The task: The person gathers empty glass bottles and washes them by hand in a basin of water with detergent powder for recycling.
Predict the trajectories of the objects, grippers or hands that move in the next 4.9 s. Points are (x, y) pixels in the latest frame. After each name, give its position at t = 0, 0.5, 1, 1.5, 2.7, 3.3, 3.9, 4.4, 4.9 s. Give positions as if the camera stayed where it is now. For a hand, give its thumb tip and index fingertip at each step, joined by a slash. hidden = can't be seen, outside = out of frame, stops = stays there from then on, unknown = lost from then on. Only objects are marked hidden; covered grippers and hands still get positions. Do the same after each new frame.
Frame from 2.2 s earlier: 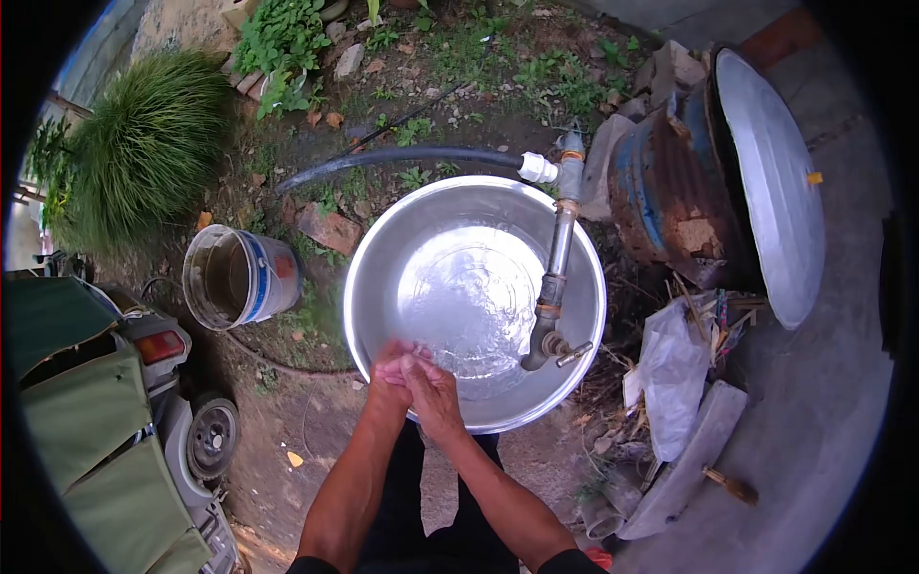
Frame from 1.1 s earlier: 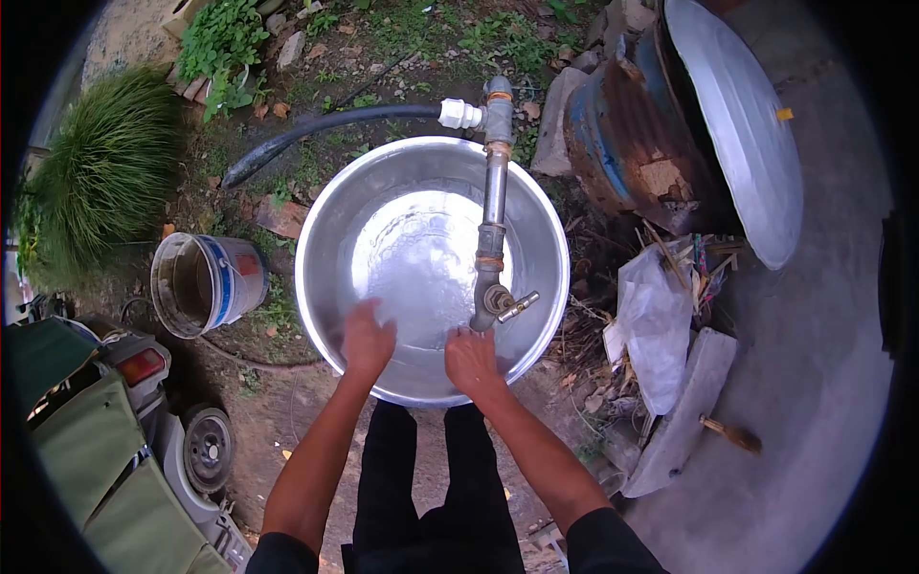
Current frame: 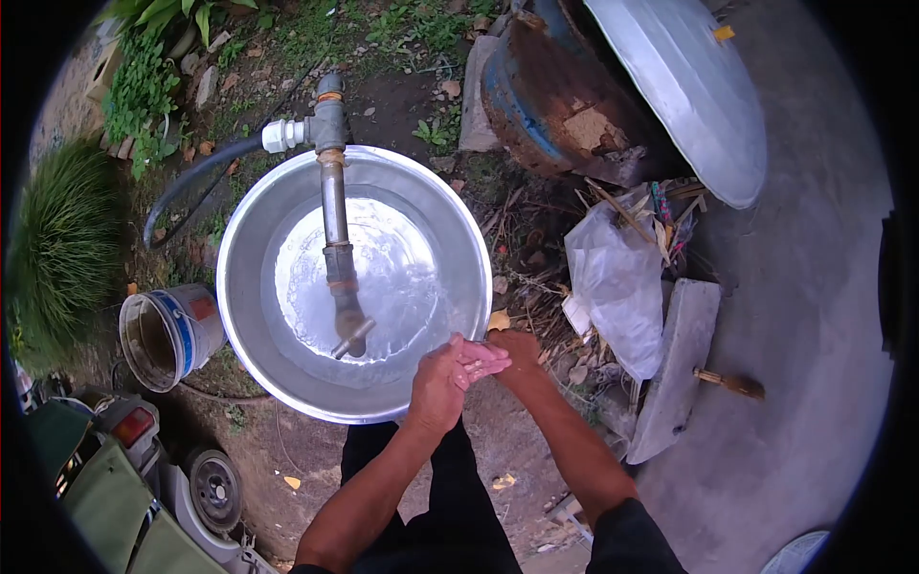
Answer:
left hand: (456, 341)/(489, 356) (421, 351)/(411, 329) (475, 353)/(474, 338) (325, 360)/(321, 351) (293, 365)/(296, 369) (276, 380)/(264, 369) (275, 389)/(253, 379) (293, 433)/(287, 429) (298, 463)/(297, 461)
right hand: (489, 347)/(496, 346) (496, 332)/(495, 333) (496, 339)/(498, 340) (436, 329)/(442, 328) (389, 357)/(390, 347) (406, 369)/(412, 348) (414, 369)/(419, 352) stops

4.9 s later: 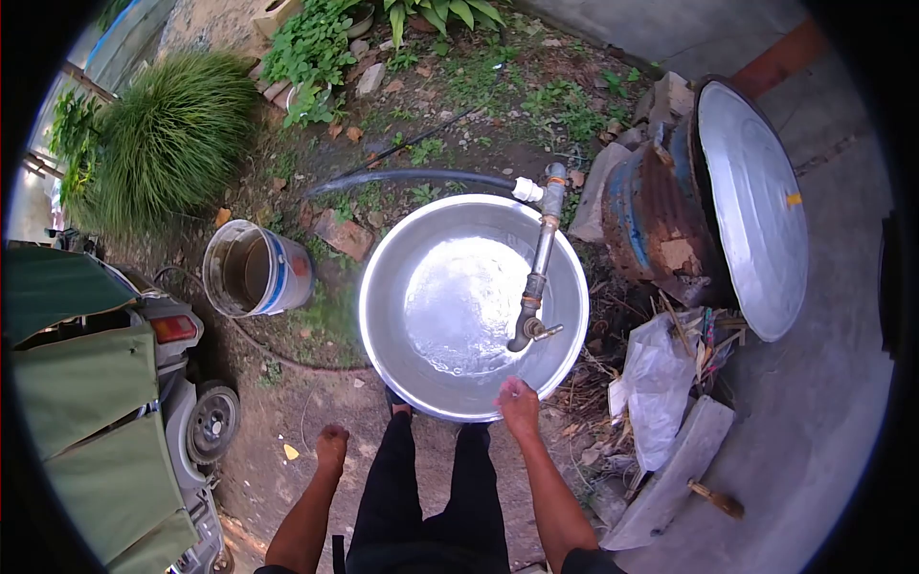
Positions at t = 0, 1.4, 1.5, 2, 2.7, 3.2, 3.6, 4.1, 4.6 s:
left hand: (345, 433)/(343, 431) (379, 437)/(382, 436) (377, 434)/(380, 433) (378, 420)/(383, 419) (375, 430)/(378, 429) (392, 415)/(395, 414) (394, 409)/(399, 409) stops

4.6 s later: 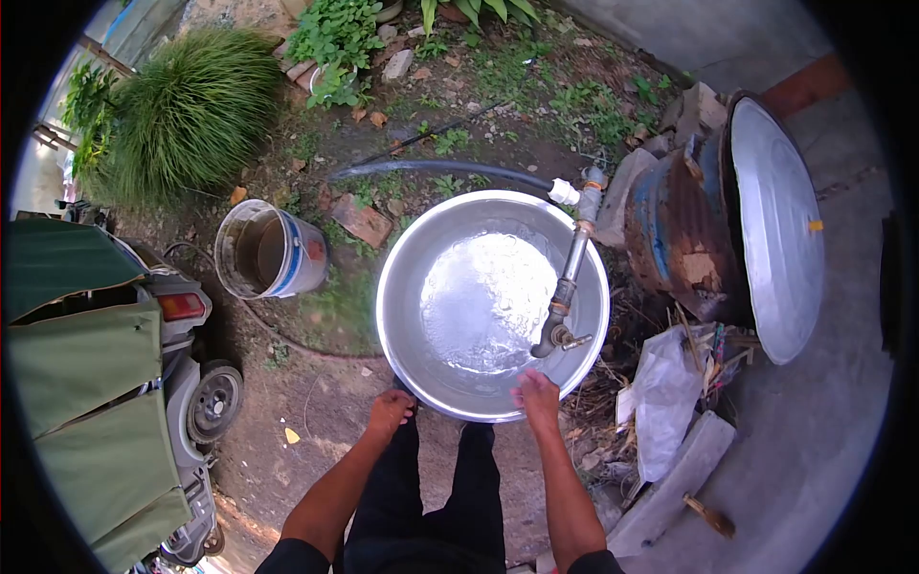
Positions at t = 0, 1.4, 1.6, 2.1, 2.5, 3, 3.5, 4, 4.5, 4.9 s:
left hand: (408, 399)/(411, 400) (406, 378)/(410, 378) (406, 376)/(411, 379) (407, 375)/(412, 377) (411, 366)/(394, 353) (404, 363)/(389, 335) (426, 378)/(424, 362) (426, 363)/(422, 350) (416, 336)/(409, 307) (400, 322)/(381, 289)
right hand: (524, 377)/(524, 372) (538, 370)/(545, 353) (540, 371)/(546, 356) (536, 382)/(539, 369) (511, 385)/(512, 378) (502, 389)/(504, 379) (503, 386)/(503, 379) (508, 383)/(506, 380) (573, 356)/(592, 328) (571, 351)/(592, 308)

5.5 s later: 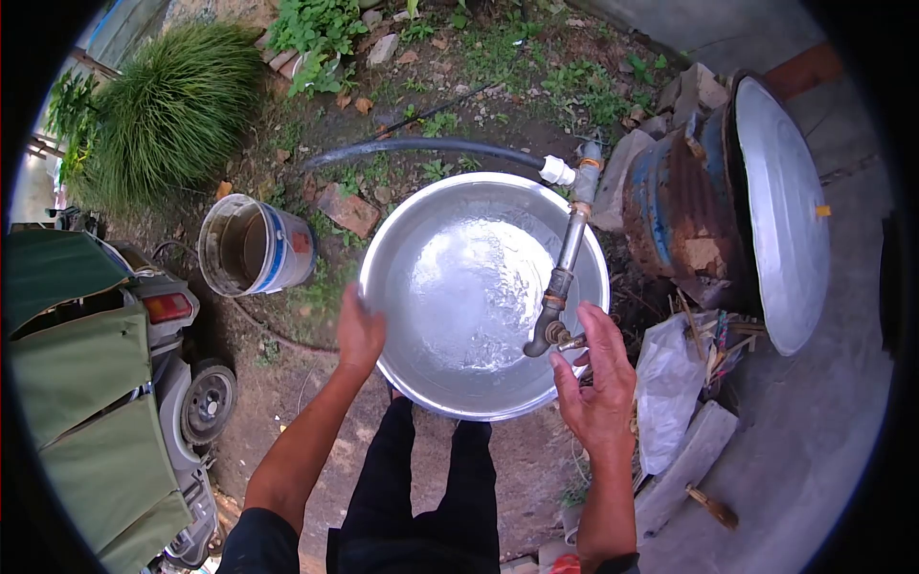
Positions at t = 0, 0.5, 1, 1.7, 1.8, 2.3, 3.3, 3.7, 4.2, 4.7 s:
left hand: (376, 314)/(354, 284) (366, 322)/(344, 295) (369, 326)/(355, 302) (370, 319)/(366, 309) (370, 319)/(367, 309) stops
right hand: (563, 356)/(586, 306) (560, 354)/(583, 309) (562, 353)/(584, 312) (569, 354)/(585, 321) (566, 354)/(584, 322) (561, 352)/(585, 326) (573, 358)/(568, 320) (558, 348)/(575, 326) (586, 376)/(569, 317) (562, 365)/(579, 323)

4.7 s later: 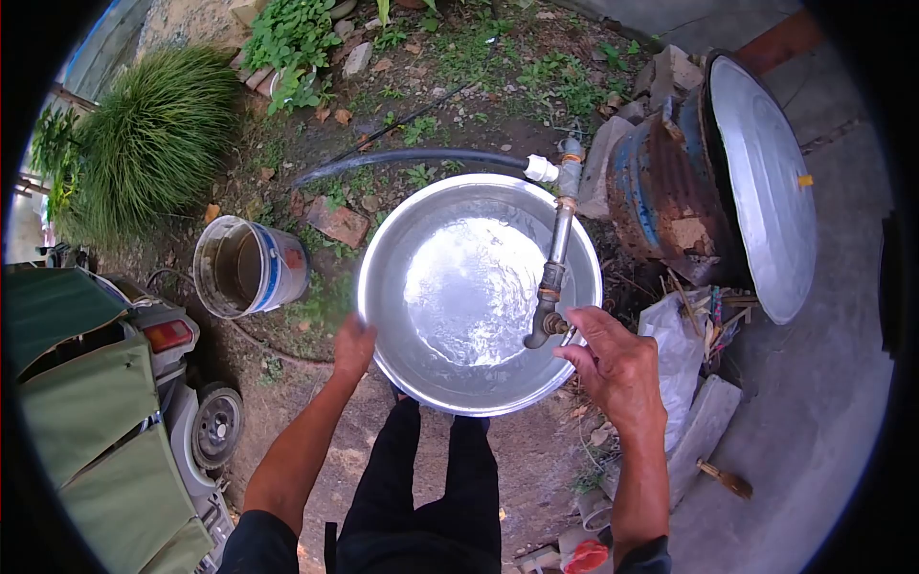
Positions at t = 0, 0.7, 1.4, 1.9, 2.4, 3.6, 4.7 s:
left hand: (372, 327)/(369, 325) (372, 328)/(368, 327) (372, 328)/(369, 327) (372, 328)/(370, 326) (372, 327)/(369, 328) (371, 324)/(368, 321) (371, 289)/(367, 287)
right hand: (562, 353)/(574, 313) (550, 338)/(585, 335) (550, 330)/(585, 340) (551, 332)/(585, 337) (552, 336)/(574, 330) (553, 326)/(579, 344) (586, 308)/(599, 308)

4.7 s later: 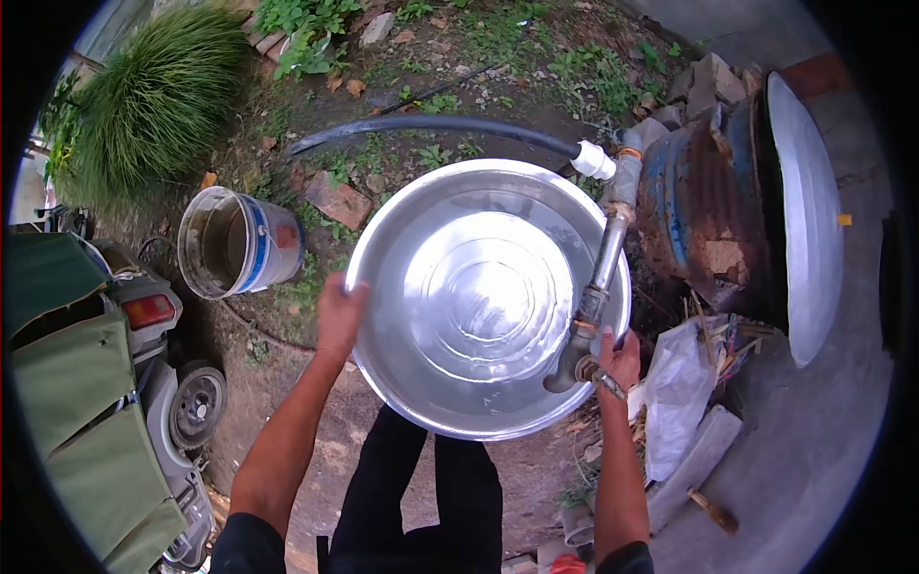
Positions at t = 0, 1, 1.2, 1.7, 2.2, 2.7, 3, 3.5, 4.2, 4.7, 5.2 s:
large metal basin: (488, 297) (481, 303) (472, 318) (409, 380) (313, 457) (280, 521) (284, 542) outside outside outside outside
left hand: (361, 285)/(358, 283) (358, 299)/(362, 295) (346, 320)/(348, 315) (279, 404)/(280, 393) (218, 489)/(215, 473) (241, 552)/(235, 539) (270, 573)/(263, 564) outside outside outside outside
right hand: (609, 332)/(622, 332) (600, 332)/(600, 331) (594, 339)/(593, 338) (545, 386)/(548, 381) (450, 444)/(459, 442) (371, 487)/(380, 471) (345, 512)/(352, 495) (313, 550)/(313, 541) (245, 560)/(242, 542) (236, 571)/(233, 561) outside

